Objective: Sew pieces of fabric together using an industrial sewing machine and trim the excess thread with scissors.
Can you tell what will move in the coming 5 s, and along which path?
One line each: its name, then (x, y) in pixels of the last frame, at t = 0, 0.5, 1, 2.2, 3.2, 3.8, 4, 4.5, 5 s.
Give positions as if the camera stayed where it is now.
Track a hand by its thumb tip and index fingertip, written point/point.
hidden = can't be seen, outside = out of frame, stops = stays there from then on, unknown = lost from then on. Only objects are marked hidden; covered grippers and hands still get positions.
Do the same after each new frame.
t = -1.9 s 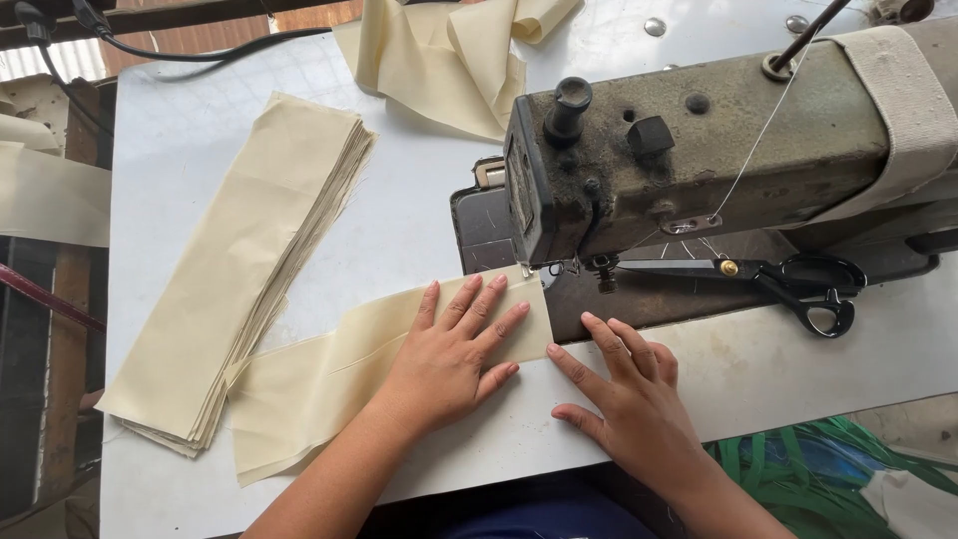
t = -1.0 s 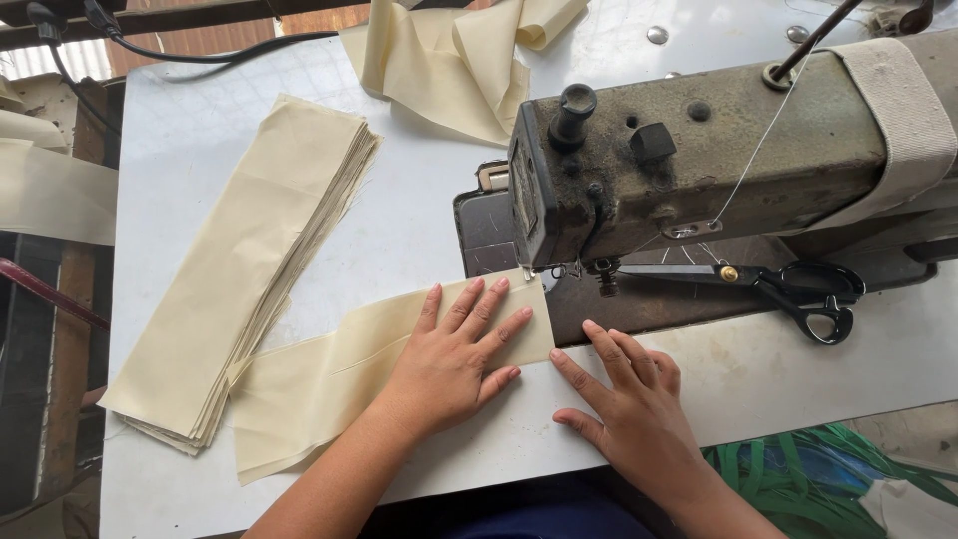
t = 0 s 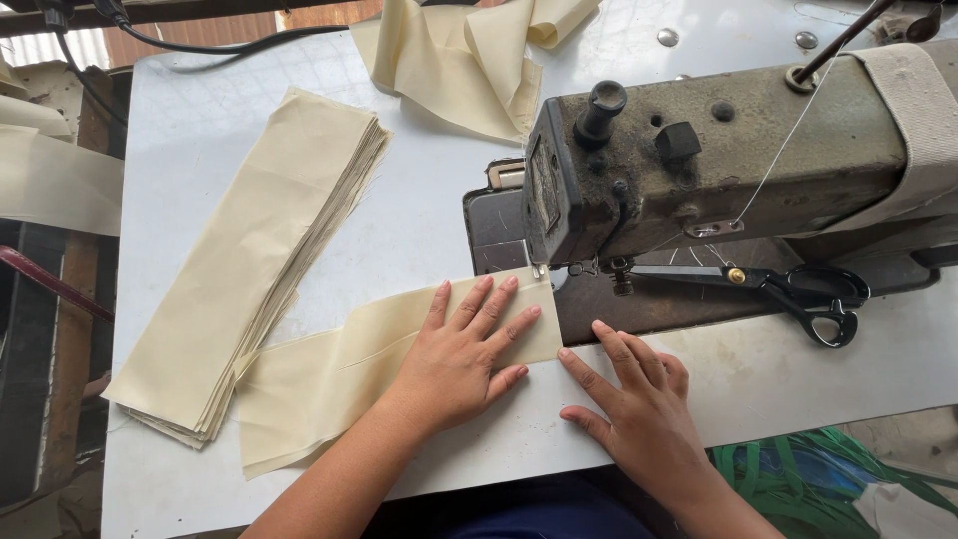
cream fabric strip: (386, 356) (388, 357) (388, 357) (389, 354) (379, 306) (377, 277) (372, 264) (381, 245) (383, 250)
left hand: (526, 373)/(536, 310) (526, 374)/(536, 311) (526, 372)/(536, 309) (525, 371)/(536, 307) (514, 333)/(525, 269) (509, 303)/(518, 239) (506, 288)/(513, 228) (374, 224)/(360, 168) (178, 394)/(189, 384)
right hand: (565, 412)/(563, 357) (565, 412)/(564, 357) (566, 411)/(563, 358) (562, 404)/(564, 352) (544, 365)/(553, 316) (542, 351)/(561, 311) (558, 360)/(574, 307) (537, 415)/(543, 374) (301, 400)/(303, 378)

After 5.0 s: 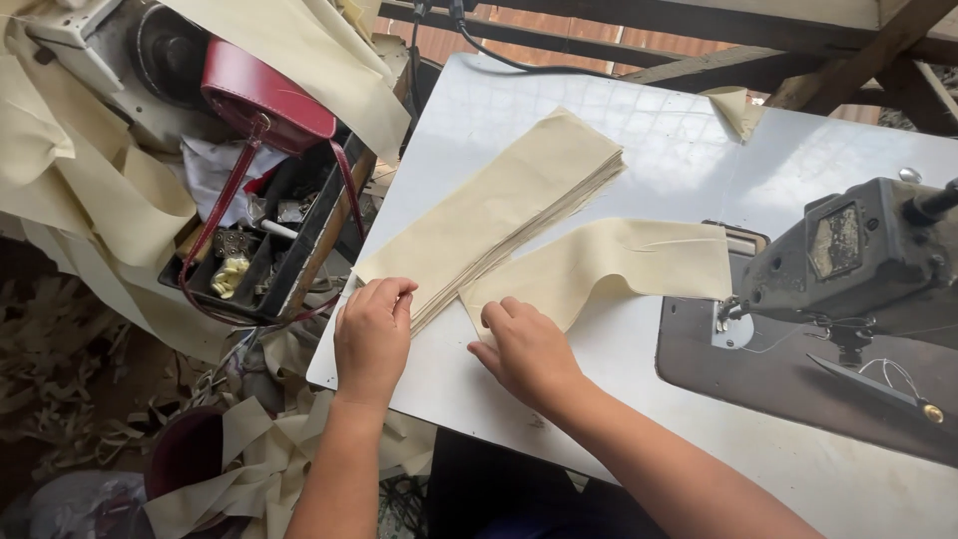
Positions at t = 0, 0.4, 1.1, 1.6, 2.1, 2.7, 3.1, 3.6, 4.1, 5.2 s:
cream fabric strip: (599, 255) (594, 254) (599, 257) (623, 245) (599, 267) stops
cream fabric strip: (491, 210) (487, 210) (485, 202) (554, 197) (644, 265) (637, 318) (629, 306) (598, 357) (585, 354) (596, 358)
left hand: (406, 296)/(415, 292) (403, 328)/(406, 316) (398, 270)/(400, 278) (598, 266)/(602, 275) (700, 474)/(702, 444) (613, 355)/(605, 314) (731, 393)/(764, 375) (708, 393)/(731, 349) (704, 386)/(713, 332) (698, 413)/(715, 371)
right hand: (481, 344)/(490, 328) (491, 322)/(491, 311) (486, 293)/(476, 294) (600, 275)/(600, 269) (751, 343)/(781, 309) (761, 402)/(781, 375) (756, 391)/(766, 360) (684, 492)/(715, 451) (683, 494)/(712, 448) (704, 491)/(727, 440)

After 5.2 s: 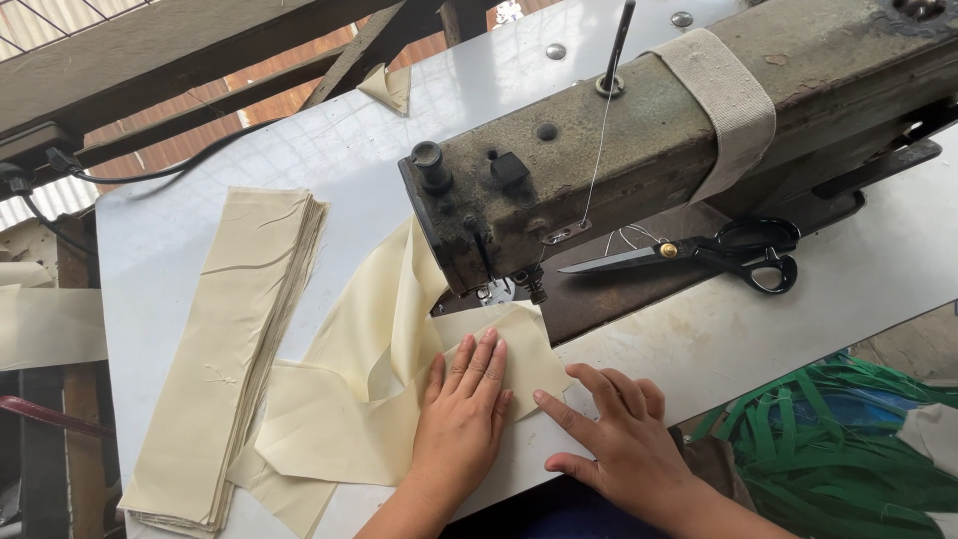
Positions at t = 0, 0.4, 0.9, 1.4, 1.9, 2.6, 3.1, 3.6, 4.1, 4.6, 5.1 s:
cream fabric strip: (397, 412) (396, 414) (394, 417) (392, 416) (391, 413) (389, 414) (370, 399) (376, 389) stops
left hand: (507, 393)/(500, 344) (503, 388)/(493, 339) (505, 386)/(493, 337) (507, 387)/(495, 337) (508, 387)/(492, 337) (465, 387)/(458, 327) (407, 379)/(395, 337) (475, 351)/(485, 303) (500, 392)/(502, 346) (506, 396)/(498, 342) (511, 399)/(501, 341)
right hand: (545, 463)/(539, 401) (550, 428)/(557, 360) (539, 357)/(542, 362) (508, 337)/(525, 343) (516, 321)/(518, 326) (530, 330)/(518, 325) (460, 469)/(452, 379) (524, 506)/(483, 416) (521, 498)/(490, 423) (539, 519)/(487, 424) (579, 407)/(547, 399)

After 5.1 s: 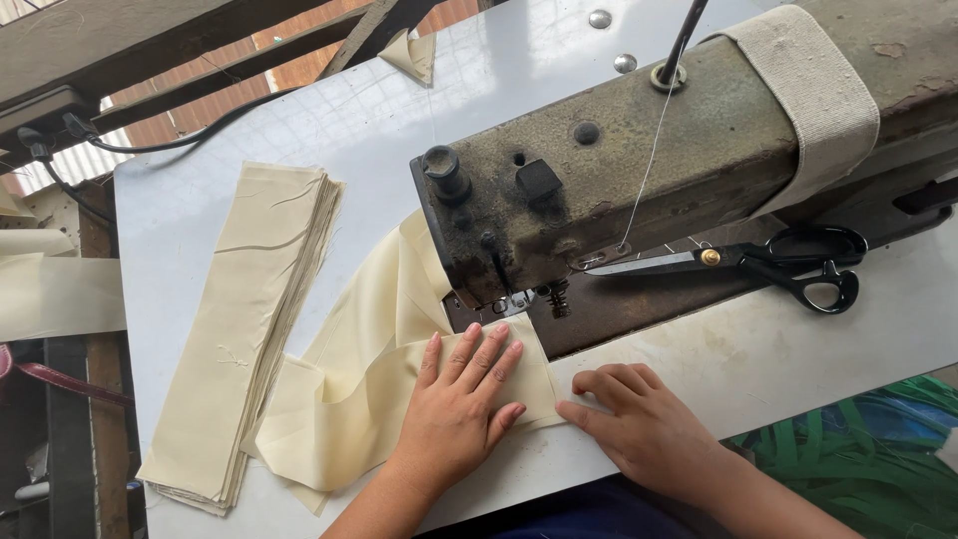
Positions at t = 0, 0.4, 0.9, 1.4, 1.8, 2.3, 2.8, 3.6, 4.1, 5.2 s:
cream fabric strip: (389, 389) (391, 391) (389, 391) (389, 391) (388, 392) (380, 394) (379, 379) (370, 376) stops
left hand: (523, 405)/(517, 345) (529, 402)/(511, 341) (528, 398)/(512, 339) (535, 393)/(509, 329) (524, 399)/(505, 335) (514, 394)/(500, 330) (506, 378)/(495, 317) (503, 374)/(490, 311) (509, 382)/(493, 312) (510, 380)/(492, 311)
right hand: (595, 420)/(561, 409) (584, 437)/(553, 424) (554, 462)/(537, 424) (555, 481)/(535, 424) (542, 373)/(531, 322) (530, 378)/(524, 322) (519, 354)/(516, 304) (540, 387)/(531, 327) (546, 432)/(527, 366) (552, 433)/(532, 376)

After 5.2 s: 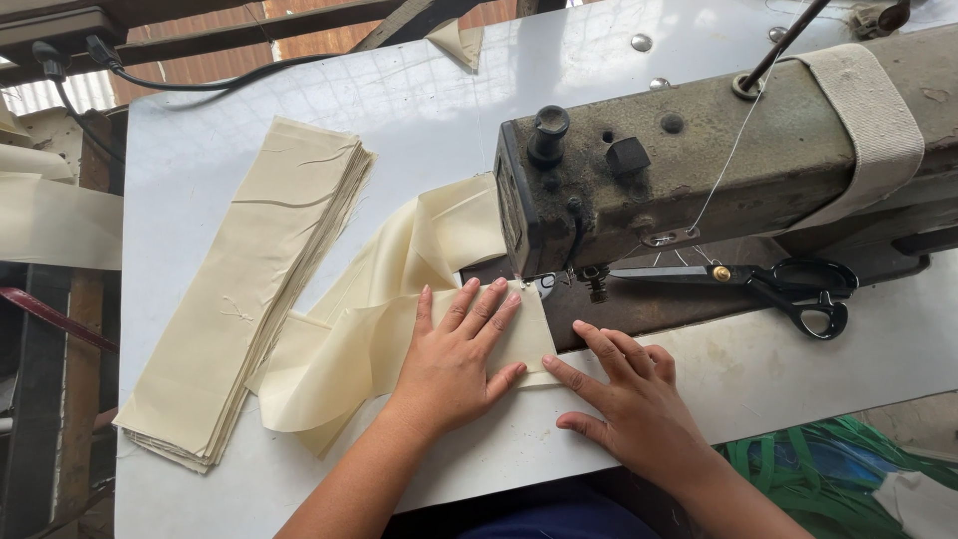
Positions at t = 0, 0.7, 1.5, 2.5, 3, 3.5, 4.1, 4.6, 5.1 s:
cream fabric strip: (383, 346) (384, 347) (384, 348) (383, 349) (383, 350) (384, 348) (384, 343) (376, 311) (371, 273)
left hand: (523, 366)/(515, 296) (525, 371)/(517, 301) (524, 367)/(518, 297) (525, 366)/(517, 296) (525, 366)/(517, 296) (525, 366)/(517, 296) (524, 363)/(516, 291) (513, 337)/(504, 265) (499, 296)/(492, 227)
right hand: (559, 420)/(546, 363) (529, 354)/(533, 294) (560, 424)/(551, 362) (561, 418)/(551, 361) (561, 417)/(551, 361) (557, 415)/(552, 362) (553, 414)/(551, 359) (546, 387)/(546, 332) (547, 372)/(553, 314)

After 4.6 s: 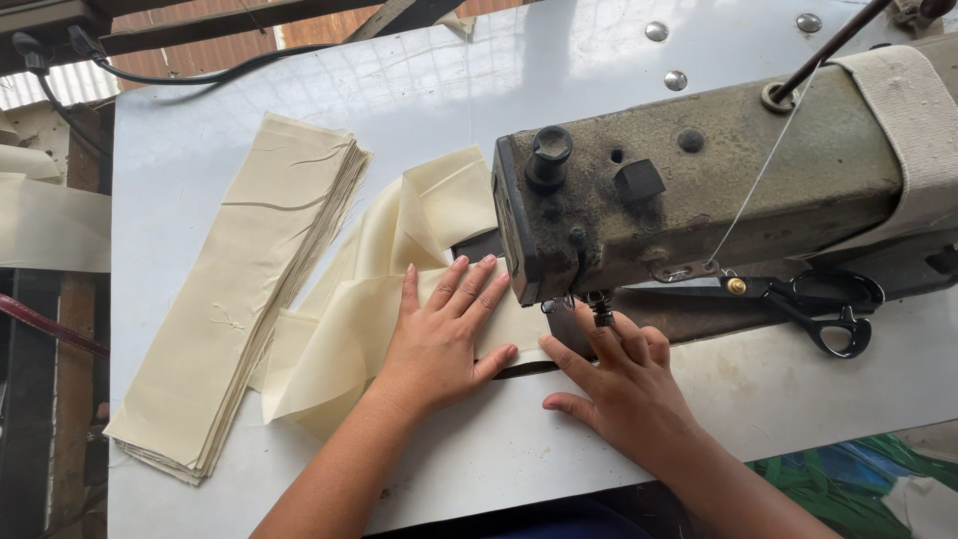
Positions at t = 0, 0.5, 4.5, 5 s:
cream fabric strip: (374, 240) (374, 240) (233, 101) (207, 116)
cream fabric strip: (371, 322) (366, 282) (270, 193) (275, 199)
left hand: (514, 350)/(505, 274) (500, 306)/(494, 233) (364, 166)/(378, 93) (291, 232)/(250, 181)
right hand: (548, 401)/(548, 345) (549, 385)/(557, 326) unknown

